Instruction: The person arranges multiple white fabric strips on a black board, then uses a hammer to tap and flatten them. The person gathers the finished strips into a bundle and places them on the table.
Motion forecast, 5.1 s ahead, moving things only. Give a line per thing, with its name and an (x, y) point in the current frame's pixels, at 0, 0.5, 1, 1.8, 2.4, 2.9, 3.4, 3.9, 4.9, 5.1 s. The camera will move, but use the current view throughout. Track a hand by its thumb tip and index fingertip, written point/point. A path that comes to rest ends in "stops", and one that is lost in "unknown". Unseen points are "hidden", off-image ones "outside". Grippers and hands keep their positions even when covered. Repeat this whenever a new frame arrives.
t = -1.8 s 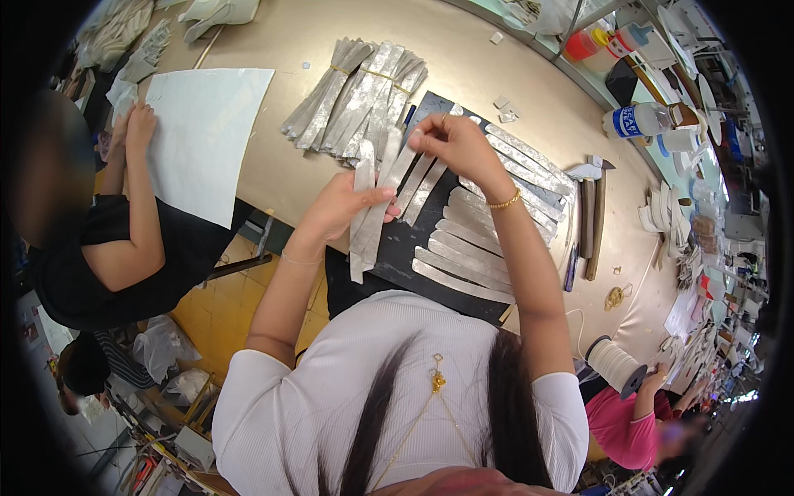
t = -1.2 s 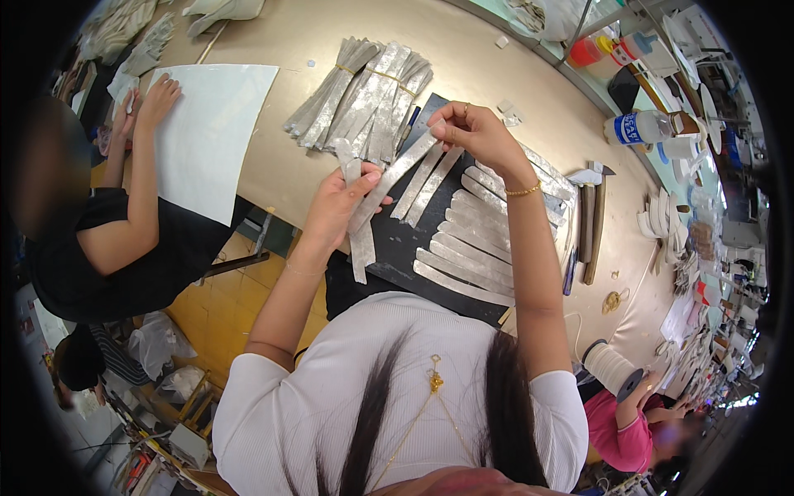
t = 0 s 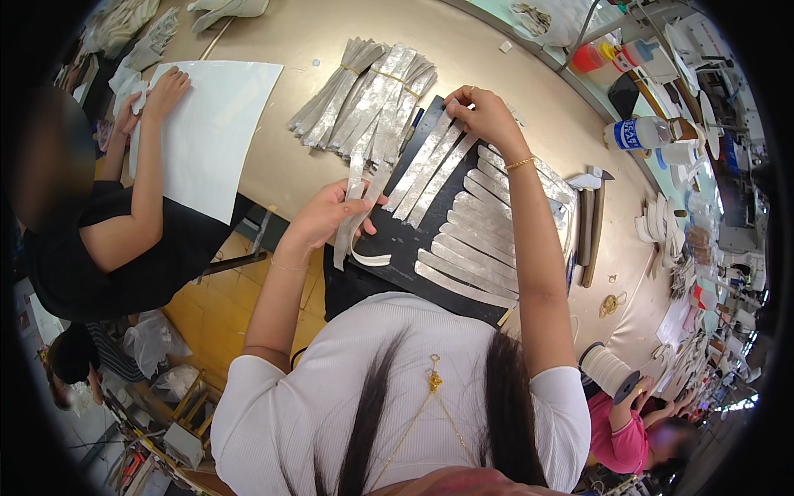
silvery fabric strip: (362, 211) (382, 189) (402, 159) (411, 163) stops
silvery fabric strip: (347, 208) (356, 202) (360, 188) (384, 187) (370, 185) (387, 202) (379, 174) (390, 164) (405, 157) (405, 157)
silvery fabric strip: hidden hidden hidden hidden hidden hidden hidden hidden (355, 190) (378, 200)
left hand: (370, 202)/(376, 190) (383, 188)/(384, 182) (386, 185)/(381, 179) (396, 198)/(391, 188) (385, 196)/(384, 187) (392, 215)/(399, 207) (368, 191)/(376, 192) (381, 188)/(378, 182) (359, 195)/(361, 192) (380, 201)/(391, 192)
right hand: (448, 106)/(450, 100) (407, 142)/(407, 142) (429, 103)/(431, 98) (437, 113)/(439, 105) (435, 105)/(437, 91) (402, 177)/(402, 175) (428, 110)/(429, 110) (435, 107)/(436, 107) (466, 102)/(465, 87) (469, 120)/(460, 105)

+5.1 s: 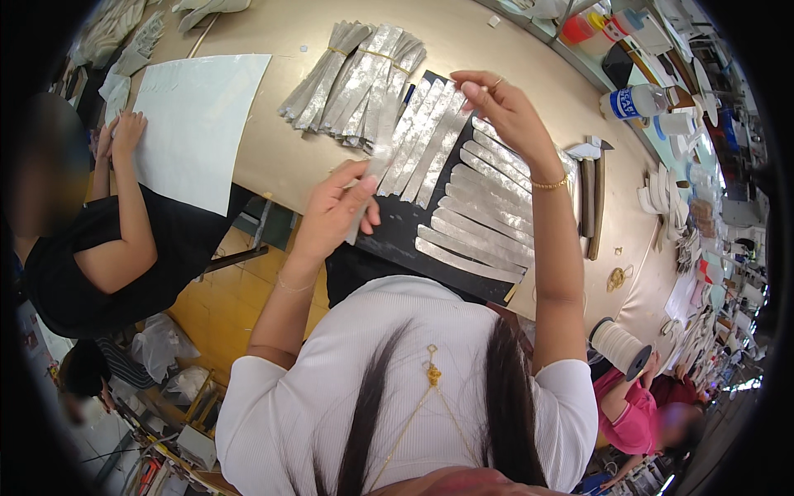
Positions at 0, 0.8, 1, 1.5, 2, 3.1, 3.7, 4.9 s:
silvery fabric strip: (372, 176) (504, 279) (470, 286) (453, 271) (458, 273) stops
dark-headed hammer with wooden handle: (599, 198) (599, 198) (599, 198) (599, 198) (599, 198) (608, 188) (640, 254) (649, 319)
small dark blue punch: (408, 95) hidden hidden hidden hidden hidden hidden (388, 73)
left hand: (375, 176)/(386, 168) (424, 256)/(426, 250) (430, 263)/(432, 254) (406, 245)/(404, 242) (408, 245)/(398, 241) (362, 129)/(360, 120) (371, 81)/(370, 74) (383, 79)/(374, 78)
right hand: (460, 90)/(451, 78) (566, 265)/(581, 216) (503, 297)/(507, 259) (494, 292)/(496, 283) (500, 285)/(514, 276) (596, 193)/(607, 190) (636, 242)/(628, 245) (669, 311)/(656, 306)

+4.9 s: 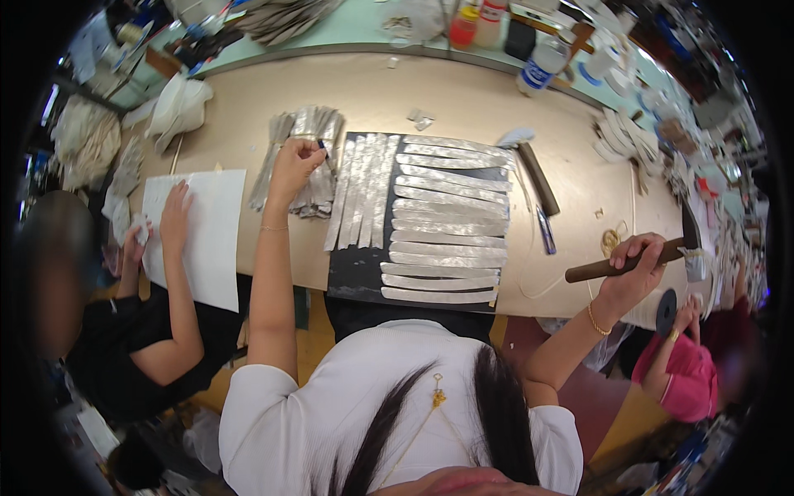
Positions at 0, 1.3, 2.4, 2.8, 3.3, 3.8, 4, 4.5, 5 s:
dark-headed hammer with wooden handle: (635, 259) (566, 189) (438, 163) (381, 148) (403, 129) (417, 134) (417, 136) (399, 125) (426, 117)
small dark blue punch: (320, 146) (321, 146) (349, 156) (350, 153) (339, 146) (345, 145) (345, 146) (359, 146) (349, 140)
left hand: (321, 152)/(315, 153) (336, 149)/(331, 144) (357, 161)/(349, 160) (358, 155)/(349, 158) (351, 150)/(336, 150) (357, 150)/(350, 152) (358, 150)/(349, 152) (368, 152)/(355, 154) (362, 143)/(353, 149)
right hand: (657, 240)/(642, 243) (603, 181)/(589, 183) (456, 175)/(458, 154) (380, 153)/(362, 126) (407, 141)/(400, 105) (418, 148)/(415, 113) (418, 149)/(415, 116) (390, 139)/(379, 104) (422, 124)/(419, 89)

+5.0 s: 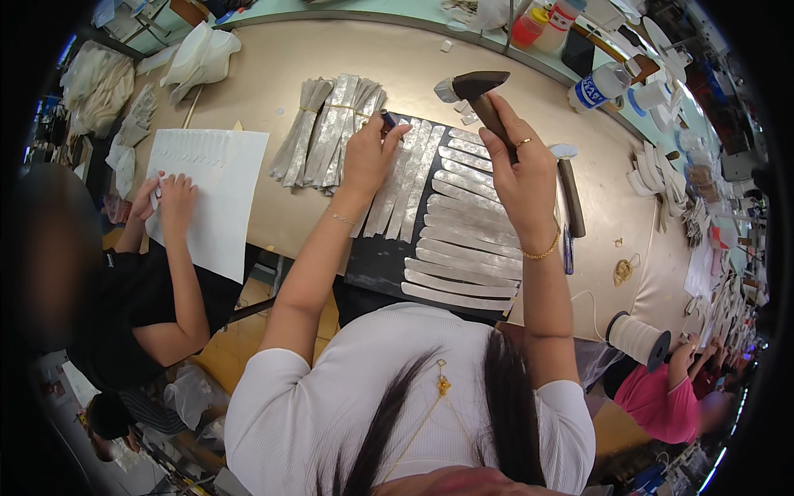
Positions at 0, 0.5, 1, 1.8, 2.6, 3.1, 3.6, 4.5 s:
dark-headed hammer with wooden handle: (502, 133) (510, 140) (520, 133) (514, 148) (515, 151) (526, 150) (513, 149) (523, 162)
small dark blue punch: (388, 120) (396, 120) (403, 126) (391, 117) (406, 126) (416, 131) (407, 123) (429, 134)
left hand: (403, 126)/(391, 131) (410, 128)/(398, 130) (416, 132)/(402, 133) (410, 120)/(400, 124) (421, 131)/(412, 133) (427, 139)/(414, 137) (424, 130)/(408, 134) (441, 142)/(427, 140)
right hand: (484, 129)/(490, 92) (491, 138)/(500, 101) (491, 130)/(512, 85) (498, 147)/(508, 110) (497, 153)/(508, 117) (490, 146)/(511, 106) (496, 153)/(509, 115) (500, 161)/(518, 124)

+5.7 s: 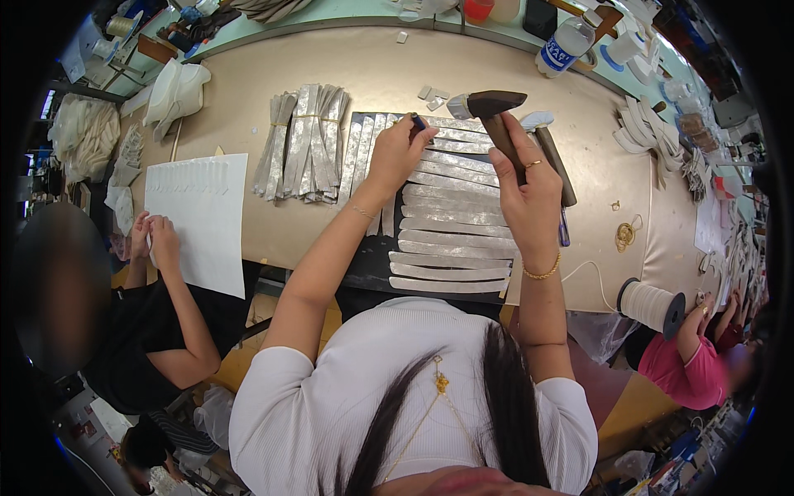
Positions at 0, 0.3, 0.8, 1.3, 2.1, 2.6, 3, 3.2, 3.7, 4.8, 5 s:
dark-headed hammer with wooden handle: (509, 150) (511, 150) (518, 138) (518, 151) (539, 139) (516, 130) (520, 139) (519, 140) (533, 129) (606, 209) (606, 209)
small dark blue punch: (417, 123) (432, 131) (424, 120) (430, 111) (442, 117) (438, 105) (435, 97) (434, 98) (446, 106) (406, 133) (413, 134)
left hand: (433, 130)/(423, 131) (444, 137)/(431, 133) (439, 125)/(420, 129) (448, 117)/(432, 117) (451, 125)/(437, 122) (450, 116)/(432, 116) (449, 103)/(433, 106) (447, 105)/(433, 106) (456, 113)/(439, 113) (426, 143)/(421, 141) (433, 143)/(428, 141)
right hand: (493, 149)/(504, 112) (496, 150)/(507, 111) (503, 140)/(514, 105) (505, 150)/(516, 115) (520, 135)/(542, 96) (504, 128)/(508, 88) (510, 136)/(515, 100) (509, 137)/(515, 100) (506, 122)/(518, 83) (543, 149)/(553, 136) (549, 143)/(559, 136)

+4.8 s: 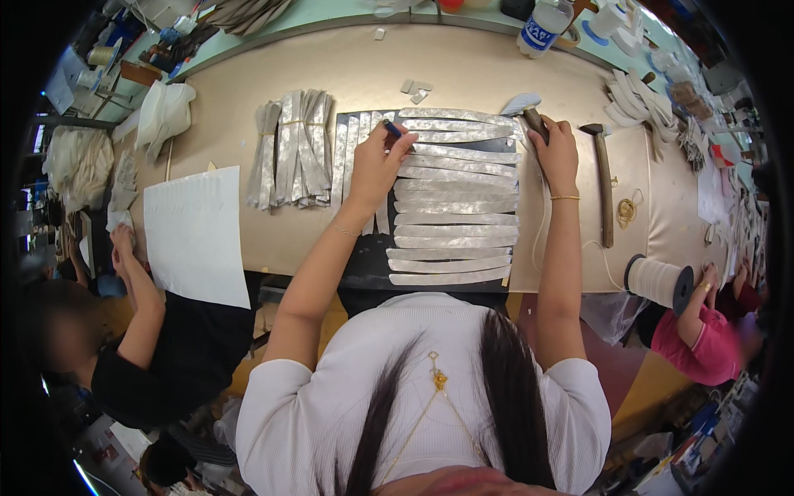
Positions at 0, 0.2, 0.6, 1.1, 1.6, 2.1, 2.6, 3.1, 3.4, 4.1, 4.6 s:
hammer with cloth-wrapped head: (545, 138) (549, 135) (580, 128) (503, 152) (501, 151) (503, 161) (527, 185) (496, 167) (493, 172) (513, 196) (498, 184)
small dark blue punch: (392, 129) (399, 129) (412, 129) (428, 136) (413, 124) (411, 140) (425, 147) (404, 132) (407, 154) (419, 161) (407, 155)
left hand: (413, 136)/(409, 135) (420, 136)/(415, 135) (427, 138)/(420, 138) (440, 143)/(427, 141) (434, 133)/(416, 135) (428, 147)/(417, 150) (437, 153)/(424, 148) (427, 145)/(410, 148) (427, 161)/(414, 163) (434, 167)/(419, 167) (425, 158)/(408, 161)
right hand: (534, 131)/(544, 117) (540, 125)/(550, 116) (576, 113)/(572, 103) (476, 148)/(488, 122) (482, 150)/(492, 125) (481, 158)/(493, 137) (476, 177)/(485, 144) (476, 168)/(486, 141) (475, 173)/(484, 146) (470, 189)/(476, 154) (483, 186)/(490, 170)

